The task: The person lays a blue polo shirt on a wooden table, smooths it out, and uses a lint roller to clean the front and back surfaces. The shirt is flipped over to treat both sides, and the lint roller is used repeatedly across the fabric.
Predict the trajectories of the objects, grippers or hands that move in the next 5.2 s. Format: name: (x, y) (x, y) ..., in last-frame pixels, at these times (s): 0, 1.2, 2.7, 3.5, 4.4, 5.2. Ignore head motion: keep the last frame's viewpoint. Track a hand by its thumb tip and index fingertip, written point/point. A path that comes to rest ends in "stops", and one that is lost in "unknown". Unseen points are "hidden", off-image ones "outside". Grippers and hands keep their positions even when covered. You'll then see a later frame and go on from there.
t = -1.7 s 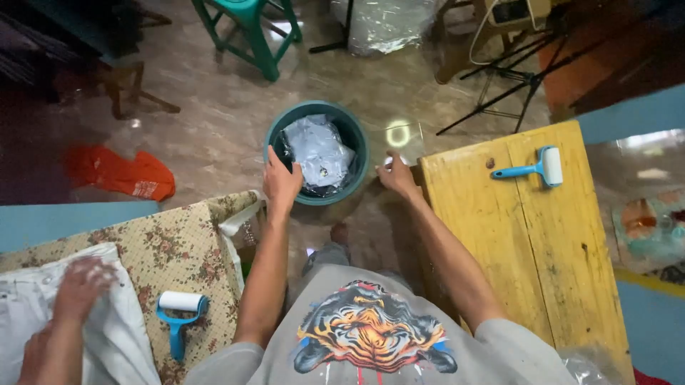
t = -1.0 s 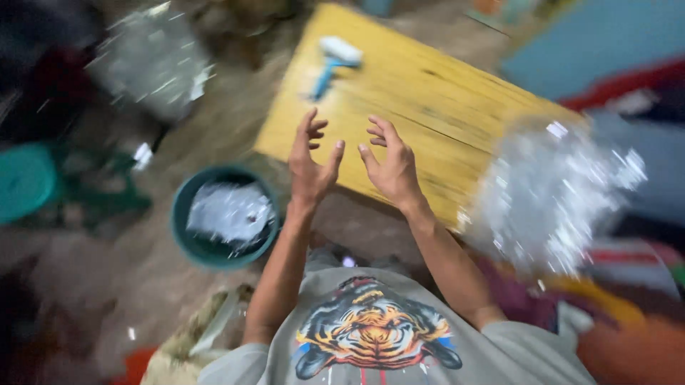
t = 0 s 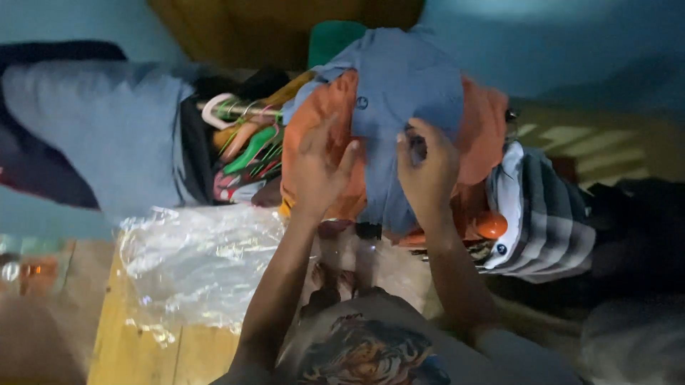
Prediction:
blue polo shirt: (401, 112) (441, 143) outside outside outside outside
left hand: (352, 137)/(337, 112) (426, 133)/(419, 96) outside outside outside outside
right hand: (403, 135)/(408, 120) (475, 230)/(437, 221) outside outside (177, 379)/(153, 350) outside/(174, 330)

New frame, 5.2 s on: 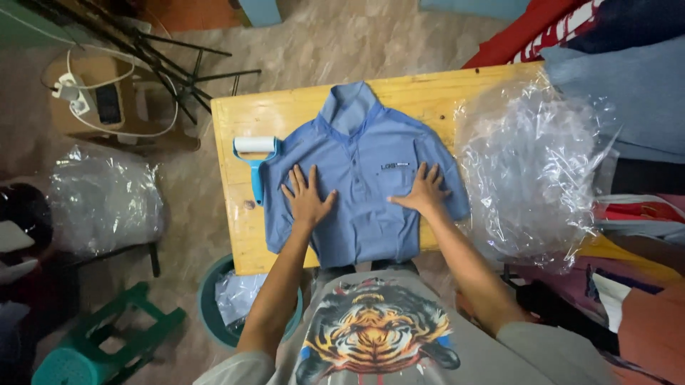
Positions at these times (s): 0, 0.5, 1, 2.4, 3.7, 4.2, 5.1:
left hand: (336, 193)/(313, 166) (336, 125)/(334, 118) (354, 115)/(340, 111) (360, 98)/(358, 69) (330, 113)/(334, 109) (322, 112)/(319, 102) (336, 113)/(337, 122)
right hand: (387, 200)/(425, 165) (341, 115)/(356, 119) (373, 127)/(373, 116) (375, 104)/(376, 107) (365, 96)/(350, 92) (376, 93)/(365, 88) (339, 101)/(343, 108)

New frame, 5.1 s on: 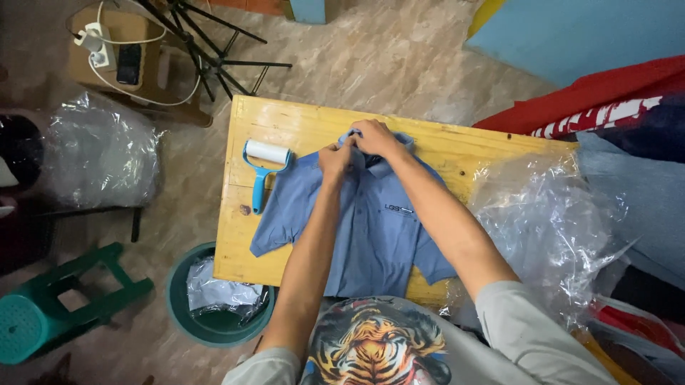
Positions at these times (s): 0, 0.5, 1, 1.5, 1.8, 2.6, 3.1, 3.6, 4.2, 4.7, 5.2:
blue-handled lint roller: (263, 166) (263, 166) (263, 166) (263, 166) (263, 166) (263, 166) (258, 156) (246, 175) (241, 163) (272, 177) (279, 173)
left hand: (349, 141)/(348, 150) (330, 155)/(337, 152) (351, 164)/(338, 145) (346, 158)/(335, 148) (341, 198)/(333, 174) (342, 184)/(324, 148) (272, 174)/(239, 161) (262, 194)/(247, 188) (250, 187)/(240, 177) (270, 195)/(262, 186) (286, 184)/(282, 177)
right hand: (355, 133)/(357, 141) (356, 125)/(359, 137) (359, 125)/(350, 122) (357, 125)/(364, 107) (402, 154)/(412, 141) (394, 193)/(418, 167) (351, 207)/(381, 169) (416, 206)/(440, 192) (400, 211)/(434, 194) (410, 209)/(430, 193) (395, 217)/(431, 194)

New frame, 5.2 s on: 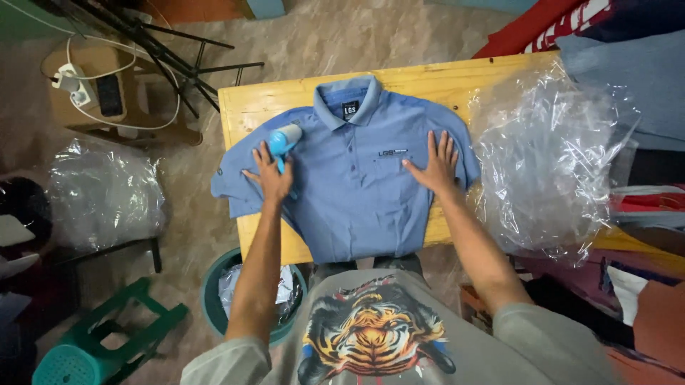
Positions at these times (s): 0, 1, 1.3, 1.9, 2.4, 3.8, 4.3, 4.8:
blue-handled lint roller: (283, 147) (316, 155) (354, 179) (355, 181) (356, 178) (286, 124) (331, 164) (331, 175)
left hand: (291, 160)/(286, 155) (321, 166)/(314, 165) (350, 189)/(343, 182) (353, 187)/(346, 185) (352, 186)/(348, 187) (286, 144)/(279, 140) (323, 183)/(315, 178) (326, 193)/(314, 183)
right hand: (403, 163)/(432, 131) (415, 172)/(423, 178) (407, 187)/(413, 194) (434, 226)/(431, 224) (433, 204)/(440, 205) (403, 136)/(431, 120) (390, 155)/(404, 130) (350, 153)/(345, 126)

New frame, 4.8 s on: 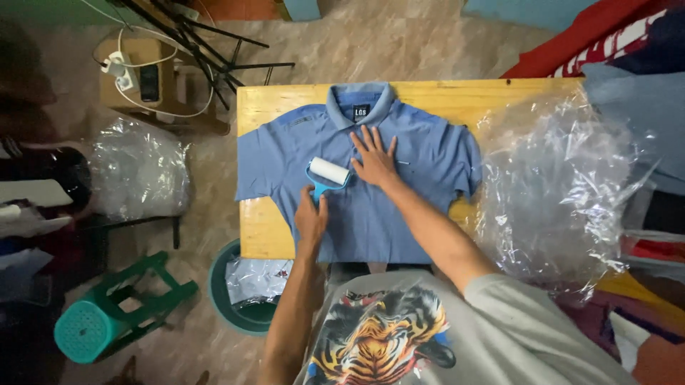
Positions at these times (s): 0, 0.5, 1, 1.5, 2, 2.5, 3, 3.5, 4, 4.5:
blue-handled lint roller: (324, 180) (320, 172) (390, 173) (409, 158) (368, 149) (406, 135) (360, 126) (359, 123) (358, 90) (326, 61)
left hand: (322, 196)/(313, 186) (311, 188)/(307, 177) (371, 180)/(379, 168) (393, 164)/(401, 154) (351, 151)/(360, 143) (393, 143)/(397, 131) (347, 141)/(344, 128) (347, 141)/(349, 127) (335, 100)/(348, 84) (309, 77)/(310, 62)
right hand: (352, 160)/(351, 133) (390, 175)/(404, 147) (419, 182)/(427, 159) (412, 193)/(430, 158) (409, 198)/(435, 159) (407, 198)/(432, 158) (388, 150)/(392, 122) (405, 116)/(385, 87) (383, 103)/(383, 81) (381, 104)/(382, 81)

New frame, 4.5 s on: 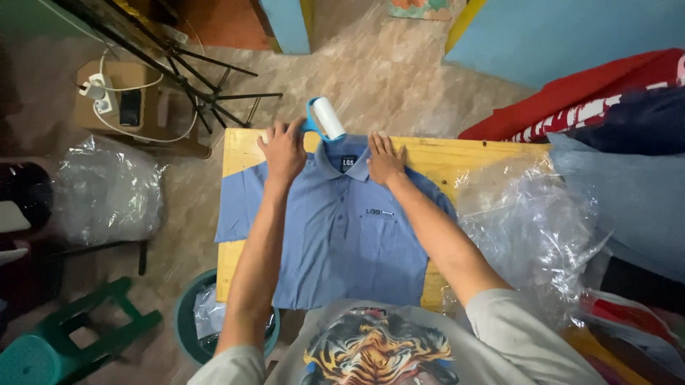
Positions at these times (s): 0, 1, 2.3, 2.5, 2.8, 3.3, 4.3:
blue-handled lint roller: (319, 121) (323, 167) (311, 203) (310, 209) (311, 218) (313, 223) (240, 195)
left hand: (301, 135)/(304, 121) (317, 193)/(314, 176) (302, 224)/(300, 208) (302, 230)/(298, 216) (310, 246)/(301, 232) (302, 253)/(300, 232) (224, 206)/(224, 192)
right hand: (368, 158)/(370, 135) (322, 142)/(330, 132) (354, 186)/(359, 161) (354, 217)/(361, 193) (358, 225)/(365, 201) (365, 215)/(374, 192) (301, 193)/(305, 165)

